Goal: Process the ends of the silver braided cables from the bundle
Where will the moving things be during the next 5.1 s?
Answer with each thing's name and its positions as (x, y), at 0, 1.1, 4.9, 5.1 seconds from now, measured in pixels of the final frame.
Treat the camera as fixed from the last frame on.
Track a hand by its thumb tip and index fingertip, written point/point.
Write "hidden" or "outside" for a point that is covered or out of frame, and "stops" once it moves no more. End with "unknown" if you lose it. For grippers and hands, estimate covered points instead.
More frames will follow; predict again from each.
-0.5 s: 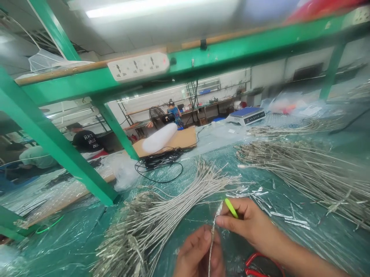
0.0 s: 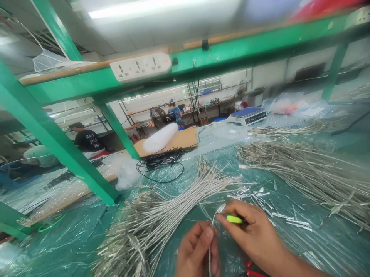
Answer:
neon green pick tool: (234, 219) (228, 231) (225, 200) (227, 198)
left hand: (211, 228)/(216, 238) (213, 228)/(215, 235) (187, 200)/(183, 197) unknown
right hand: (218, 217)/(225, 226) (221, 226)/(219, 230) (224, 200)/(226, 208) (224, 198)/(228, 207)

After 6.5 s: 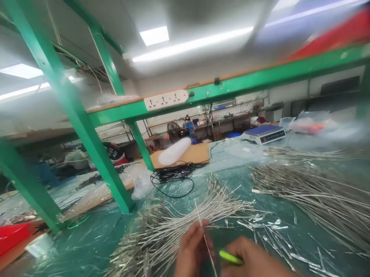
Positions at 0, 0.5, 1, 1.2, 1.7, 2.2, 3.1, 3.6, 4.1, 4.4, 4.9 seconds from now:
neon green pick tool: (230, 258) (234, 231) (253, 208) (251, 223) (254, 239) (255, 241) (259, 244) (261, 246) (258, 243) (252, 249) (261, 251)
silver braided cable: (207, 245) (221, 245) (217, 239) (214, 237) (213, 236) (216, 237) stops
right hand: (226, 271)/(235, 274) (221, 236)/(229, 249) (241, 205)/(235, 213) (241, 211)/(233, 231) (230, 229)/(226, 233) (231, 229)/(226, 232) (236, 231)/(230, 238) (237, 230)/(232, 236) (237, 233)/(231, 237) (232, 239)/(224, 236) (238, 236)/(231, 240)

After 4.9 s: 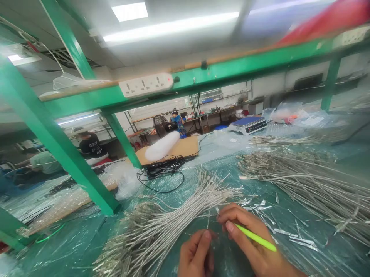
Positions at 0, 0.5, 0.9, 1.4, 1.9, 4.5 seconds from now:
neon green pick tool: (252, 235) (252, 220) (247, 247) (251, 247) (251, 250) (249, 257)
right hand: (229, 224)/(223, 230) (233, 209)/(225, 202) (226, 233)/(213, 233) (227, 231)/(215, 234) (229, 235)/(216, 236) (224, 247)/(216, 257)

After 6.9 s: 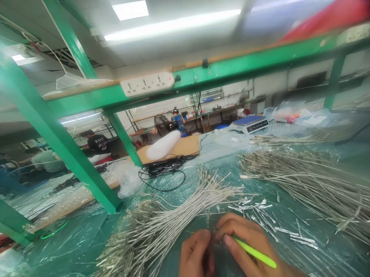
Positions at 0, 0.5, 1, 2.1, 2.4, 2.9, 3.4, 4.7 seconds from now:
neon green pick tool: (252, 251) (254, 253) (245, 248) (254, 248) (249, 245) (252, 245) (249, 243) (251, 228)
left hand: (208, 226)/(213, 257) (209, 227)/(212, 256) (208, 227)/(214, 257) (209, 228)/(219, 251) (210, 227)/(217, 254) (208, 226)/(218, 247) (209, 227)/(218, 247) (206, 227)/(216, 240)
right hand: (228, 240)/(219, 247) (227, 245)/(220, 256) (225, 236)/(214, 237) (230, 234)/(220, 238) (228, 233)/(216, 234) (231, 231)/(220, 231) (229, 231)/(218, 234) (232, 218)/(223, 217)

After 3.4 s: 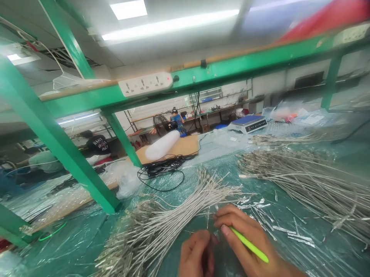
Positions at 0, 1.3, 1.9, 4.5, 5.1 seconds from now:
neon green pick tool: (247, 242) (249, 228) (243, 251) (244, 258) (238, 248)
left hand: (207, 227)/(217, 246) (204, 227)/(214, 240) (201, 226)/(207, 259) unknown
right hand: (227, 231)/(216, 234) (230, 217)/(221, 217) (222, 238)/(209, 242) (221, 247)/(208, 246) (220, 234)/(208, 231)

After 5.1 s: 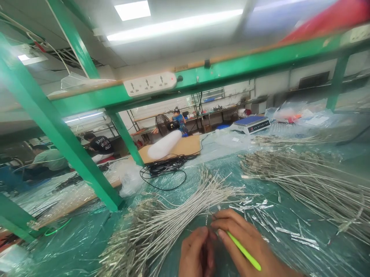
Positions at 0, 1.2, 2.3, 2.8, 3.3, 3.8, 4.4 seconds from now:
neon green pick tool: (241, 248) (245, 256) (248, 260) (248, 257) (249, 255) (249, 254) (247, 258)
left hand: (206, 225)/(217, 242) (204, 226)/(209, 259) (202, 226)/(211, 248) (203, 227)/(212, 251) (206, 227)/(212, 256) stops
right hand: (223, 233)/(211, 230) (224, 242)/(211, 243) (226, 248)/(215, 252) (225, 244)/(214, 250) stops

